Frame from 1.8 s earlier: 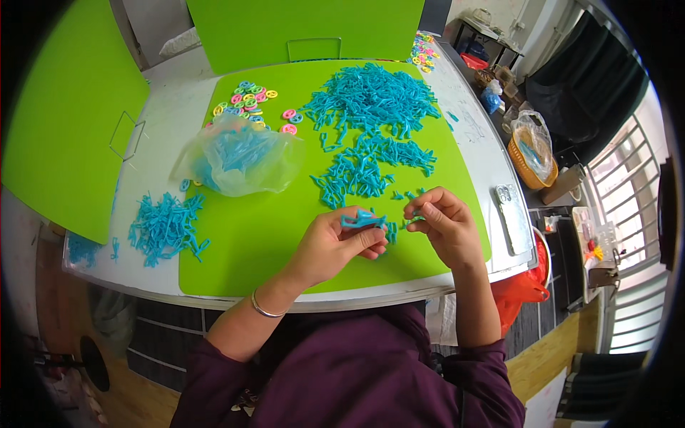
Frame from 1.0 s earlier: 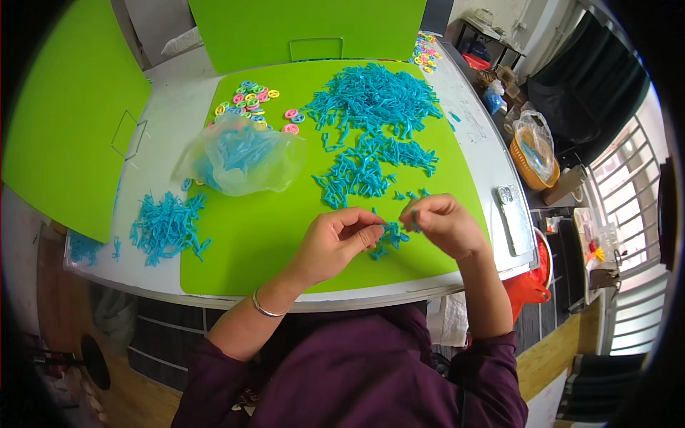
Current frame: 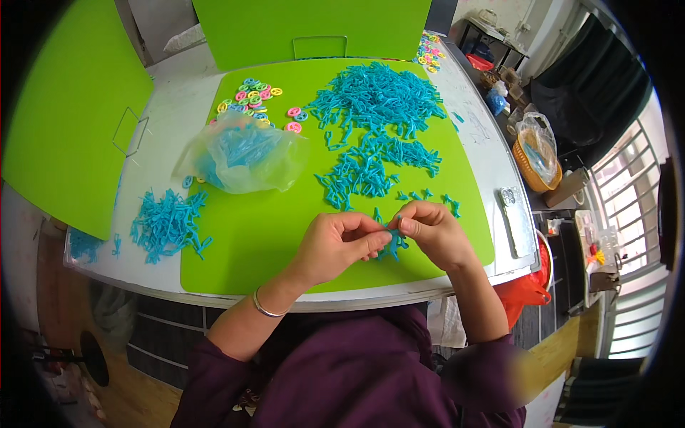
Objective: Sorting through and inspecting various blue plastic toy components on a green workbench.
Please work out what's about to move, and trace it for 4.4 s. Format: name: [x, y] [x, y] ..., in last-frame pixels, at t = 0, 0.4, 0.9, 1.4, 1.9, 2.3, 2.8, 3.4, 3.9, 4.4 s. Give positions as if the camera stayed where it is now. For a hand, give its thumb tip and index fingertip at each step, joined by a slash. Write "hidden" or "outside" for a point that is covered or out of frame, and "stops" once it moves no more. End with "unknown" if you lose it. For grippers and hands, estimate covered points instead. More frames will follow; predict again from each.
blue plastic toy fork piece: [392, 235] [389, 235] [388, 241] [209, 193] hidden hidden hidden hidden hidden hidden
blue plastic toy fork piece: hidden hidden hidden hidden hidden [347, 197] [340, 198] [355, 208] [358, 212] [360, 213]
small blue plastic connector: hidden hidden hidden hidden hidden hidden hidden hidden [386, 186] [373, 192]
left hand: [384, 237]/[383, 239] [380, 233]/[380, 236] [381, 235]/[379, 241] [198, 201]/[198, 192] [318, 218]/[319, 200] [346, 192]/[352, 193] [334, 186]/[339, 189] [349, 203]/[359, 198] [351, 207]/[362, 201] [354, 208]/[364, 201]
right hand: [404, 221]/[398, 224] [401, 219]/[393, 221] [397, 222]/[386, 225] [436, 213]/[434, 204] [423, 228]/[426, 219] [405, 222]/[398, 207] [411, 188]/[405, 181] [403, 182]/[400, 176] [397, 190]/[392, 184] [390, 199]/[384, 190]

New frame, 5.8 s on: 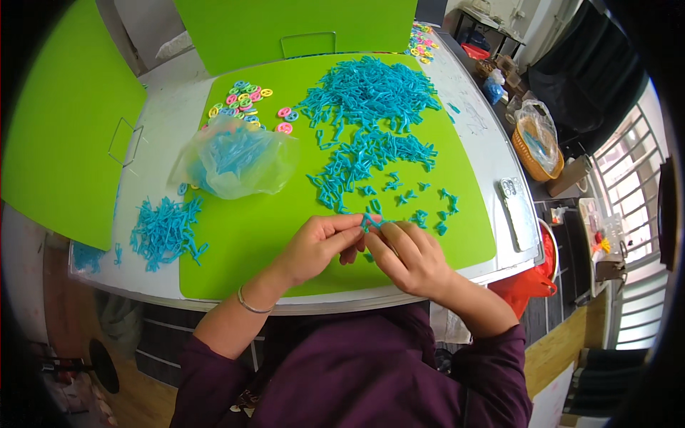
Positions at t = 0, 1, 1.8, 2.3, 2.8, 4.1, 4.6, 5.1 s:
blue plastic toy fork piece: [366, 224] [328, 216] [351, 235] [366, 222] [364, 226] hidden hidden hidden
small blue plastic connector: hidden [392, 187] [372, 228] [375, 216] [372, 220] hidden hidden hidden
left hand: [358, 228]/[376, 223] [353, 221]/[349, 220] [367, 246]/[364, 238] [359, 231]/[360, 228] [358, 231]/[354, 229] [344, 207]/[358, 210] [344, 211]/[354, 206] [348, 214]/[356, 209]
right hand: [389, 242]/[375, 230] [401, 187]/[398, 181] [380, 218]/[375, 225] [385, 210]/[377, 214] [376, 223]/[374, 222] [439, 192]/[430, 183] [383, 215]/[376, 212] [379, 216]/[372, 215]

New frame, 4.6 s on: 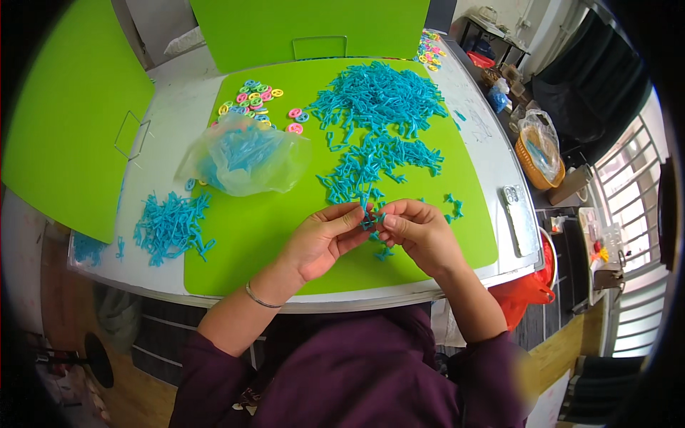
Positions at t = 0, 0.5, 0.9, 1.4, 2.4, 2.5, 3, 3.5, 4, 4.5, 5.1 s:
blue plastic toy fork piece: [365, 209] [369, 212] [366, 212] [345, 204] hidden hidden hidden hidden hidden hidden hidden
small blue plastic connector: [379, 218] [378, 220] [370, 224] [352, 210] hidden hidden hidden hidden hidden hidden hidden
blue plastic toy fork piece: hidden hidden hidden hidden hidden hidden [348, 182] [365, 212] [372, 222] [376, 225] [343, 213]
small blue plastic connector: hidden hidden hidden hidden hidden hidden [382, 168] [396, 180] [386, 210] [385, 213] [402, 213]
left hand: [353, 212]/[362, 208] [356, 215]/[364, 210] [360, 219]/[362, 214] [357, 219]/[356, 204] [322, 195]/[321, 177] [350, 189]/[344, 177] [345, 188]/[348, 177] [358, 205]/[372, 205] [365, 216]/[382, 208] [371, 223]/[385, 213] [360, 212]/[364, 208]
right hand: [391, 217]/[384, 214] [387, 218]/[380, 216] [378, 226]/[375, 226] [385, 226]/[374, 220] [403, 179]/[402, 174] [401, 183]/[398, 180] [386, 175]/[385, 169] [407, 188]/[409, 184] [400, 217]/[405, 211] [396, 222]/[400, 216] [410, 211]/[394, 199]

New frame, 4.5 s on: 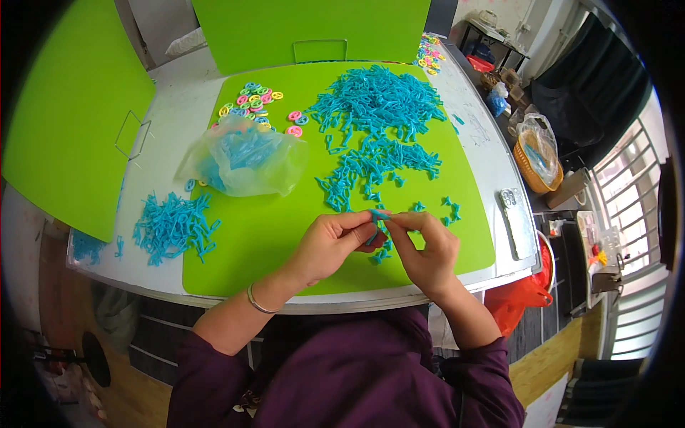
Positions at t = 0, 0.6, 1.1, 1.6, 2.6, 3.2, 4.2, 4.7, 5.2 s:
blue plastic toy fork piece: [375, 228] [343, 215] [354, 212] [368, 226] [384, 234] [381, 244] hidden hidden hidden
small blue plastic connector: [383, 216] [400, 216] [412, 210] [404, 212] [391, 224] [386, 233] hidden hidden hidden
left hand: [370, 226]/[383, 216] [359, 214]/[363, 211] [367, 227]/[371, 217] [377, 237]/[384, 238] [378, 240]/[380, 245] [375, 242]/[371, 244] [350, 203]/[366, 204] [356, 210]/[370, 208] [355, 215]/[357, 207]
right hand: [395, 224]/[398, 219] [408, 214]/[393, 202] [421, 208]/[414, 201] [407, 220]/[394, 207] [400, 231]/[390, 223] [390, 242]/[387, 236] [406, 187]/[408, 177] [385, 213]/[378, 212] [376, 219]/[372, 217]

